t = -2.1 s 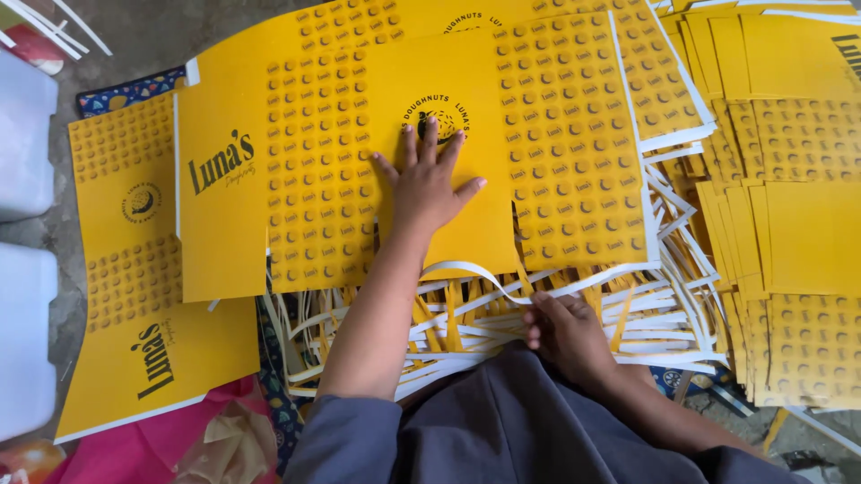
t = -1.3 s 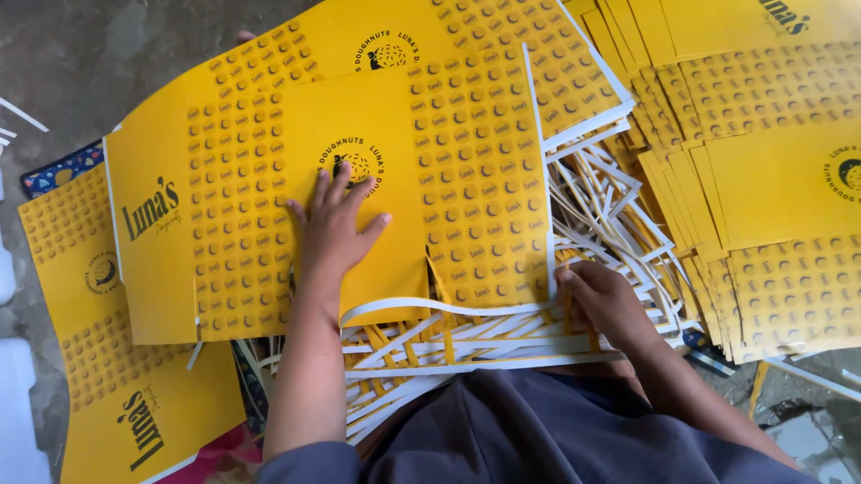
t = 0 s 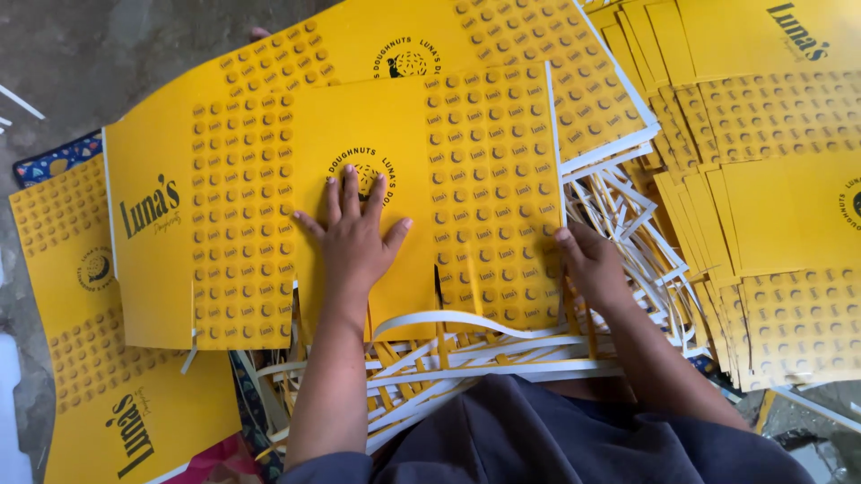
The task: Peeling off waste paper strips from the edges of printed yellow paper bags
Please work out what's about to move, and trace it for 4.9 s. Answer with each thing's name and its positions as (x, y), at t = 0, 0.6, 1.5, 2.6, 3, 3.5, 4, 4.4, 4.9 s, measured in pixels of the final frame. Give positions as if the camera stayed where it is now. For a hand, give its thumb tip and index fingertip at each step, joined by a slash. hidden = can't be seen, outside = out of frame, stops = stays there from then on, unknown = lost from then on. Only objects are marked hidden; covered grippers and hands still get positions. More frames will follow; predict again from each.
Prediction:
yellow Luna's printed paper sheet: (336, 208) (335, 207) (331, 211) (324, 217) (321, 220) (324, 206) (316, 219) stops
long white waste paper strip: (525, 333) (523, 335) (523, 336) (524, 341) (527, 343) (526, 273) (555, 214) (582, 298) hidden
left hand: (405, 219)/(381, 177) (405, 217)/(380, 178) (404, 219)/(380, 178) (404, 222)/(381, 181) (403, 226)/(380, 185) (394, 192)/(365, 159) (390, 173)/(354, 146) (390, 175)/(357, 146) (453, 299)/(438, 249)
right hand: (554, 229)/(546, 239) (570, 218)/(563, 236) (571, 155)/(581, 152) (552, 103)/(550, 83) (556, 95)/(557, 81) (583, 139)/(585, 113) (587, 217)/(591, 195) (622, 283)/(612, 263) (585, 236)/(589, 212)

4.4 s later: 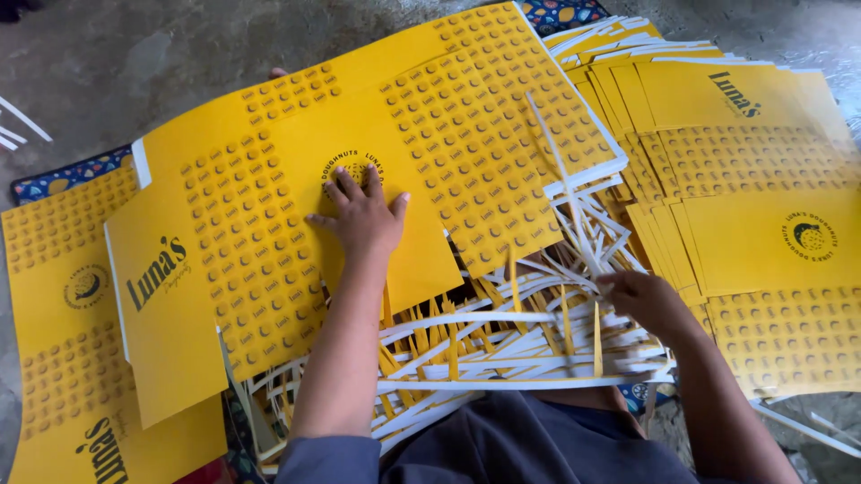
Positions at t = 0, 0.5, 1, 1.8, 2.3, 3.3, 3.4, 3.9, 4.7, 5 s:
yellow Luna's printed paper sheet: (330, 229) (333, 225) (329, 230) (561, 188) (753, 182) (759, 183) (614, 124) stops
left hand: (400, 193)/(369, 169) (457, 304)/(445, 256) (474, 376)/(469, 335) (507, 335)/(503, 293) (513, 341)/(513, 303) (512, 338)/(511, 304) (512, 337)/(509, 308) (426, 315)/(423, 302) (386, 292)/(390, 283) (386, 290)/(390, 281)
right hand: (607, 297)/(598, 280) (574, 251)/(575, 231) (547, 229)/(542, 209) (763, 303)/(780, 293) (751, 360)/(764, 360) (737, 342)/(763, 341) (732, 312)/(766, 305) (481, 288)/(475, 273) (409, 246)/(403, 225) (416, 254)/(404, 225)

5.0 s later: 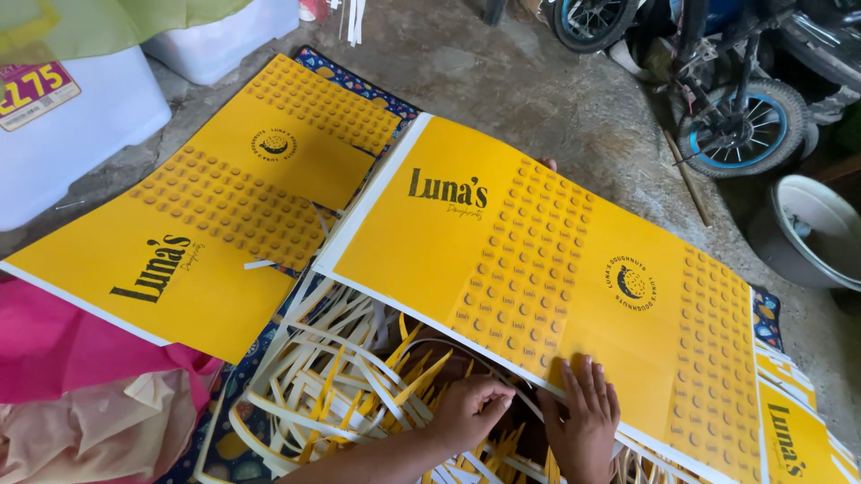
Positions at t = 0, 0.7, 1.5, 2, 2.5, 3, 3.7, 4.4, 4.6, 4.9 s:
yellow Luna's printed paper sheet: (562, 269) (562, 269) (568, 272) (567, 273) (571, 279) (569, 278) (644, 276) (604, 323) (621, 316) (636, 328)
left hand: (511, 399)/(515, 392) (511, 410)/(516, 400) (502, 351)/(485, 337) (487, 335)/(422, 297) (487, 354)/(415, 322) (478, 357)/(421, 324) (481, 354)/(423, 323) (382, 356)/(431, 329) (408, 347)/(422, 353) (466, 401)/(466, 401)
right hand: (548, 392)/(564, 364) (565, 387)/(556, 377) (573, 391)/(564, 374) (562, 394)/(570, 382) (517, 387)/(522, 352) (522, 381)/(519, 360) (741, 372)/(719, 366) (616, 453)/(613, 433) (630, 433)/(624, 411) (563, 367)/(569, 331)

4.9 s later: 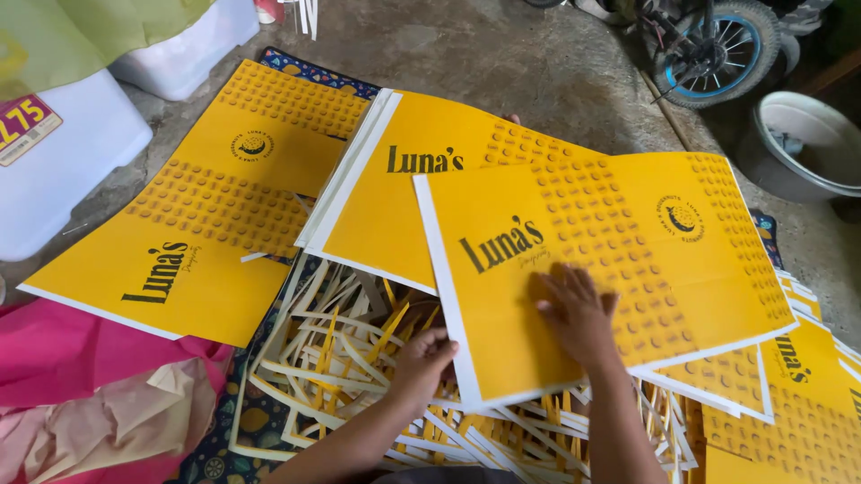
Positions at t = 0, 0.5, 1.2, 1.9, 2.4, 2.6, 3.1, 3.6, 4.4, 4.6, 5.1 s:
yellow Luna's printed paper sheet: (619, 262) (625, 250) (633, 251) (639, 249) (634, 252) (633, 250) (635, 250) (637, 249) (634, 249) (632, 243) (619, 243)
long white waste paper strip: hidden hidden (471, 370) (470, 375) (472, 382) (473, 382) (474, 379) (473, 380) (469, 383) (467, 382) (493, 408)
left hand: (455, 346)/(456, 347) (466, 351)/(456, 361) (473, 325)/(466, 330) (454, 290)/(455, 308) (453, 273)/(434, 256) (463, 265)/(437, 242) (468, 241)/(448, 223) (444, 233)/(438, 214) (435, 194)/(426, 180) (431, 203)/(426, 187) (425, 223)/(419, 204)
right hand: (544, 304)/(547, 270) (531, 289)/(538, 257) (530, 289)/(539, 260) (531, 291)/(541, 262) (531, 293)/(540, 262) (531, 292)/(540, 262) (532, 291)/(541, 261) (531, 292)/(541, 261) (532, 294)/(540, 262) (531, 292)/(540, 262) (543, 307)/(544, 276)

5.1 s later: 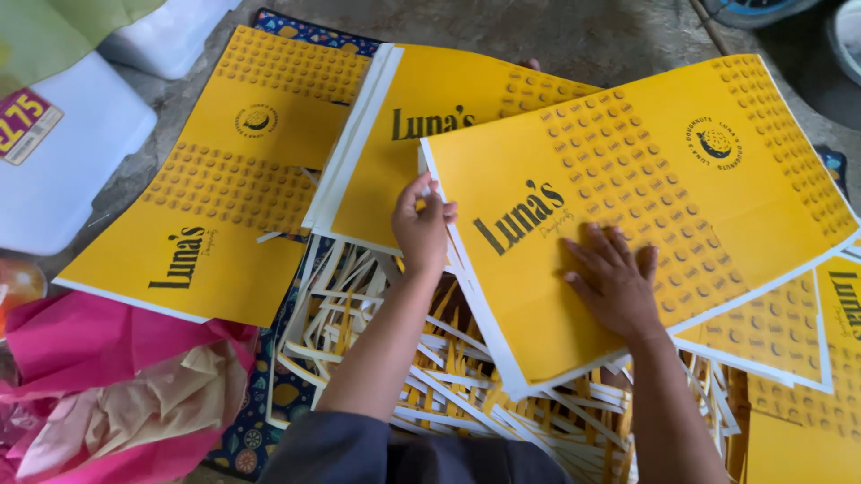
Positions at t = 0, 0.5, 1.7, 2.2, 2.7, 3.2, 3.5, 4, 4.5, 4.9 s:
yellow Luna's printed paper sheet: (652, 202) (648, 199) (683, 224) (689, 231) (681, 256) (651, 266) (653, 267) (653, 272) (641, 283) (639, 285)
long white waste paper strip: (514, 384) (537, 389) (521, 328) (541, 335) (560, 358) (554, 377) (543, 377) (545, 380) (562, 396) (568, 403)
left hand: (432, 194)/(425, 173) (411, 201)/(404, 181) (548, 261)/(539, 219) (542, 267)/(536, 225) (515, 272)/(504, 231) (565, 288)/(553, 243) (566, 284)/(552, 246) (562, 284)/(555, 249) (529, 283)/(534, 249) (526, 280)/(529, 249)
right hand: (566, 276)/(567, 243) (581, 270)/(579, 249) (545, 320)/(530, 333) (566, 329)/(549, 339) (593, 348)/(580, 371) (579, 364)/(545, 383) (518, 362)/(514, 368) (501, 360)/(497, 369) (588, 392)/(562, 410) (602, 403)/(587, 409)

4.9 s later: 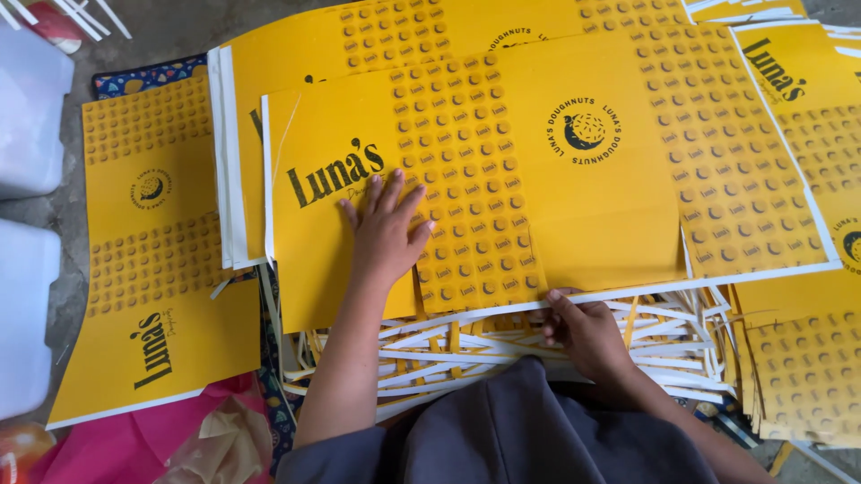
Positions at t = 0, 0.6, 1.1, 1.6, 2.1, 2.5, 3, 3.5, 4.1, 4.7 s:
yellow Luna's printed paper sheet: (531, 172) (531, 169) (479, 198) (465, 204) (454, 200) (453, 203) stops
long white waste paper strip: (525, 307) (550, 338) (499, 332) (524, 400) (606, 431) (598, 411) (580, 407) (588, 412) (644, 432) (669, 430)
left hand: (430, 220)/(422, 190) (428, 219)/(422, 188) (362, 228)/(355, 212) (525, 243)/(505, 194) (518, 241)/(501, 193) (514, 244)/(496, 195) (510, 244)/(493, 196) (507, 247)/(490, 199) (507, 248)/(489, 201) (504, 263)/(491, 213)
right hand: (551, 292)/(544, 303) (566, 323)/(564, 338) (637, 302)/(627, 319) (585, 331)/(581, 353) (669, 316)/(646, 311) (684, 333)/(692, 337) (683, 312)/(677, 314) (695, 314)/(692, 307) (689, 232)/(682, 232) (685, 266)/(680, 263)

